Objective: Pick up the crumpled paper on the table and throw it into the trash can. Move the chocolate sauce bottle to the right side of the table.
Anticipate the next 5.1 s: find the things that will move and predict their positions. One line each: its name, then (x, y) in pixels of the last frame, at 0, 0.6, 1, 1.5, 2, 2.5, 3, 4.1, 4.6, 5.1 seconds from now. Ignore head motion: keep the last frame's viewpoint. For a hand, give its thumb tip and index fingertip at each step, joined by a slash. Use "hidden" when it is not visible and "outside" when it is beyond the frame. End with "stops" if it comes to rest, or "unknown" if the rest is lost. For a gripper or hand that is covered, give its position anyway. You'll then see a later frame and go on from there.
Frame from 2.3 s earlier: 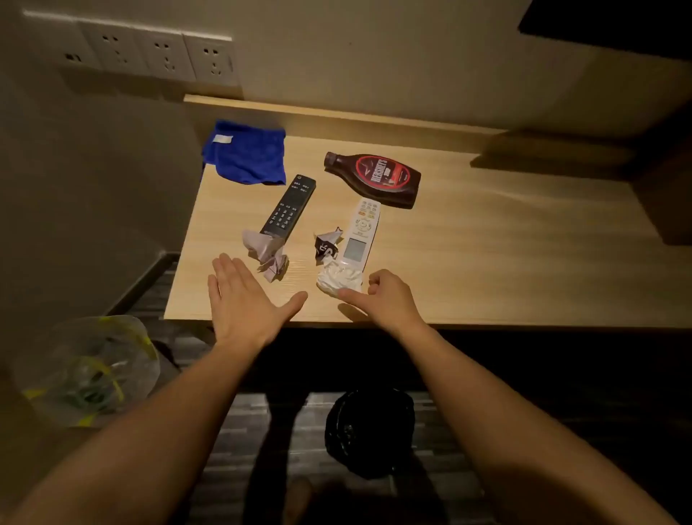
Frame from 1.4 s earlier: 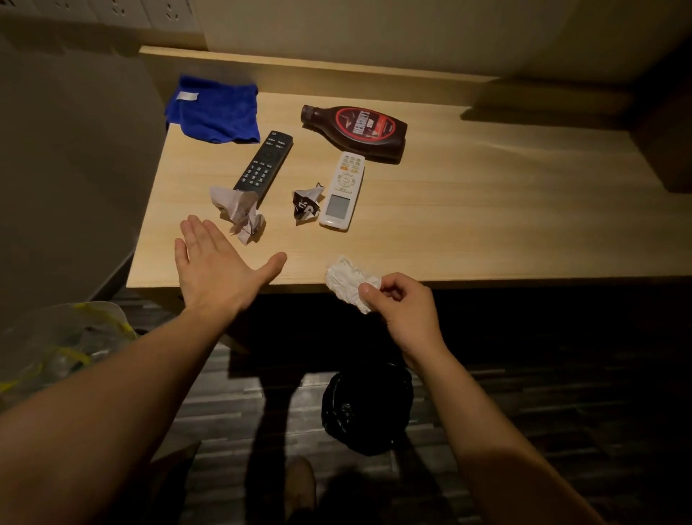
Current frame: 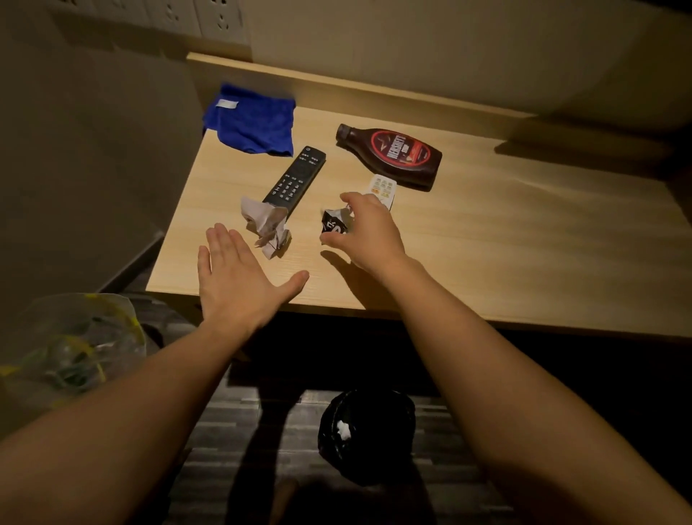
crumpled black-and-white paper: (334, 223) (323, 218) (378, 314) (404, 432) (351, 427) (351, 427) (351, 427) hidden hidden hidden
crumpled pinkish-gray paper: (267, 225) (267, 225) (267, 225) (267, 225) (267, 225) (266, 226) (297, 217) (372, 438) stops
left hand: (306, 268)/(228, 230) (305, 267)/(228, 229) (305, 268)/(226, 231) (307, 269)/(227, 230) (305, 268)/(229, 229) (300, 268)/(227, 230) (303, 267)/(226, 229) (304, 269)/(227, 229) (305, 267)/(228, 229) (333, 205)/(289, 195)
right hand: (321, 234)/(341, 195) (326, 219)/(334, 222) (380, 317)/(389, 327) (405, 434)/(418, 439) (368, 336)/(374, 340) (266, 210)/(284, 216) (316, 212)/(318, 224) (405, 429)/(411, 431) (402, 352)/(408, 344) (475, 185)/(490, 174)

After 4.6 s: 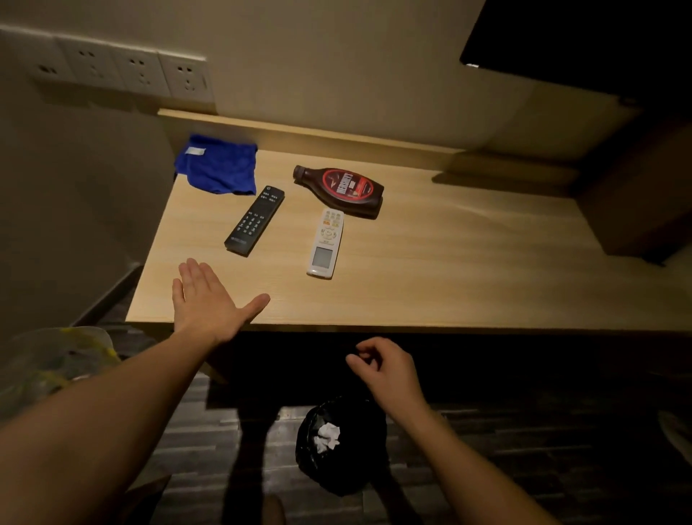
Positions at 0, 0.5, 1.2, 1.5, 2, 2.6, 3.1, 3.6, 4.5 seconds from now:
Hershey's chocolate syrup bottle: (344, 189) (344, 189) (344, 189) (348, 191) (344, 202) (379, 183) (462, 187) (483, 189) (480, 181)
left hand: (267, 292)/(199, 262) (283, 241)/(248, 234) (346, 184)/(314, 193) (343, 176)/(325, 200) (338, 194)/(324, 212) (375, 162)/(370, 158) (459, 176)/(460, 163) (477, 178)/(481, 166) (448, 161)/(431, 147)
right hand: (350, 358)/(356, 351) (387, 224)/(403, 213) (394, 153)/(400, 148) (368, 155)/(374, 154) (343, 185)/(354, 183) (392, 178)/(398, 170) (470, 197)/(482, 182) (483, 203)/(498, 189) (474, 214)/(492, 208)

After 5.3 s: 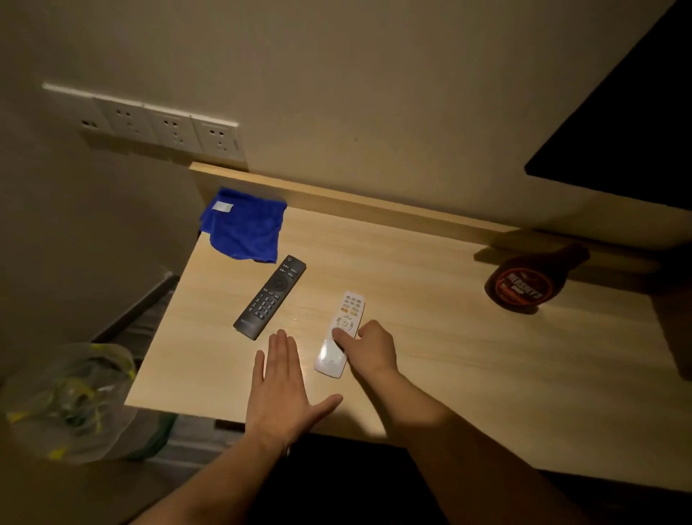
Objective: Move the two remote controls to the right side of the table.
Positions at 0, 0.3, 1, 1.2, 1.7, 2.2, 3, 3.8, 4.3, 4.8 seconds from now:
white remote control: (339, 333) (339, 339) (349, 337) (376, 333) (496, 347) (508, 349) (513, 355) stops
black remote control: (270, 297) (270, 297) (270, 297) (270, 297) (270, 297) (270, 297) (270, 297) (297, 301) (427, 331) (458, 347)
right hand: (336, 329)/(357, 337) (344, 307)/(370, 306) (362, 347)/(358, 316) (379, 354)/(392, 326) (473, 356)/(500, 369) (486, 352)/(516, 376) (301, 306)/(294, 259) (323, 295)/(312, 275) (452, 319)/(435, 302) (482, 334)/(457, 312)

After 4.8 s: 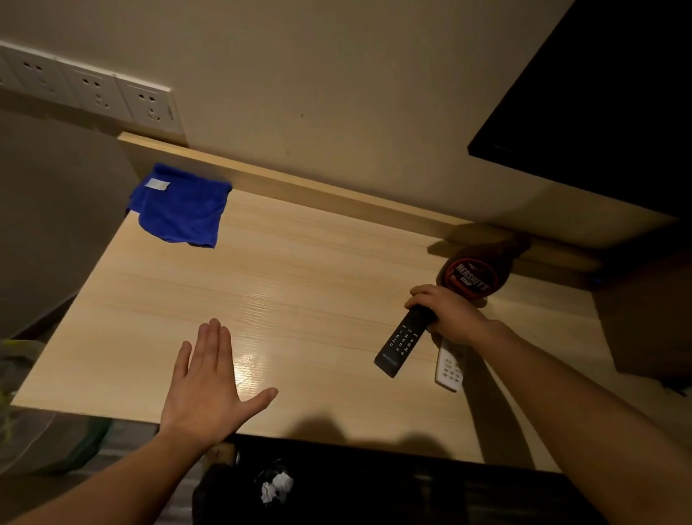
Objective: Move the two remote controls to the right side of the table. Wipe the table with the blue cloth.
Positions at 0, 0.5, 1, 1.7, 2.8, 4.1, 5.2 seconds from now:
black remote control: (404, 339) (408, 331) (432, 326) (444, 322) (443, 338) stops
blue cloth: (181, 206) (181, 206) (181, 206) (181, 206) (183, 208) (109, 337) (220, 216)
left hand: (273, 385)/(219, 328) (272, 384)/(219, 329) (272, 385)/(219, 329) (274, 386)/(220, 332) (215, 207)/(189, 177) (147, 335)/(124, 289) (230, 202)/(232, 211)
right hand: (431, 326)/(406, 304) (384, 338)/(417, 341) (415, 345)/(434, 347) (390, 348)/(430, 332) (228, 314)/(270, 284) (224, 316)/(268, 282) (227, 312)/(270, 277)

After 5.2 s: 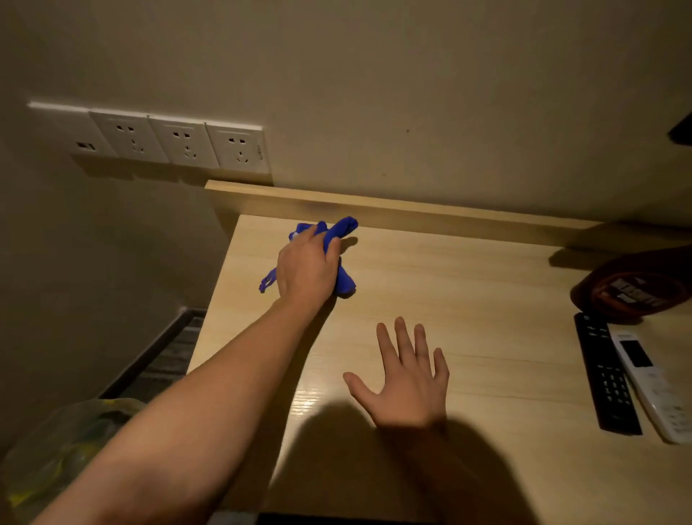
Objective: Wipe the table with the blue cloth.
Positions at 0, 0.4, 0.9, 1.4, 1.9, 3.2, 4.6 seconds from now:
blue cloth: (319, 255) (325, 259) (324, 256) (332, 276) (335, 348) (369, 278) (376, 424)
left hand: (331, 239)/(329, 248) (292, 293)/(269, 261) (273, 318)/(244, 281) (267, 317)/(244, 282) (267, 318)/(244, 284) (297, 326)/(273, 287) (300, 324)/(273, 288)
right hand: (351, 367)/(385, 319) (349, 365)/(379, 335) (297, 247)/(308, 224) (295, 278)/(306, 247) (295, 353)/(303, 312) (356, 255)/(355, 240) (348, 442)/(348, 394)

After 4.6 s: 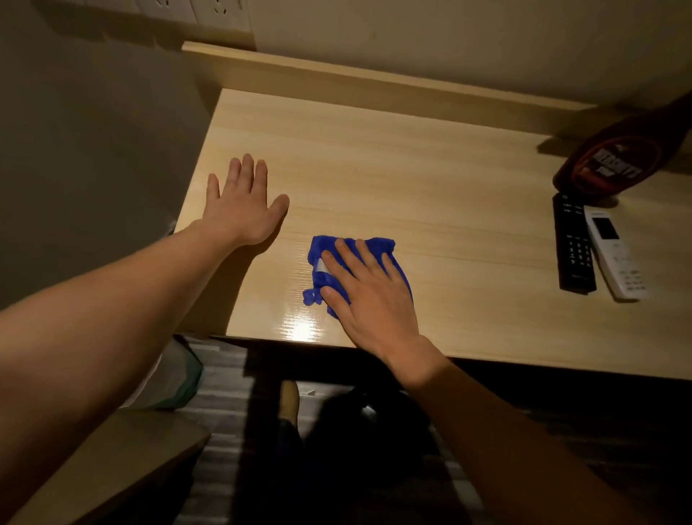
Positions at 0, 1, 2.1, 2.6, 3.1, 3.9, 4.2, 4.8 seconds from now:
blue cloth: (355, 275) (417, 141) (429, 258) (435, 314) (477, 160) (486, 182) (491, 234) (500, 322)
left hand: (284, 191)/(258, 159) (350, 205)/(325, 169) (352, 206)/(324, 171) (370, 208)/(345, 175) (416, 214)/(383, 177) stops
right hand: (328, 286)/(330, 252) (404, 141)/(404, 124) (409, 272)/(408, 235) (435, 320)/(422, 301) (469, 158)/(463, 143) (453, 190)/(457, 159) (466, 239)/(465, 207) (487, 327)/(482, 296)

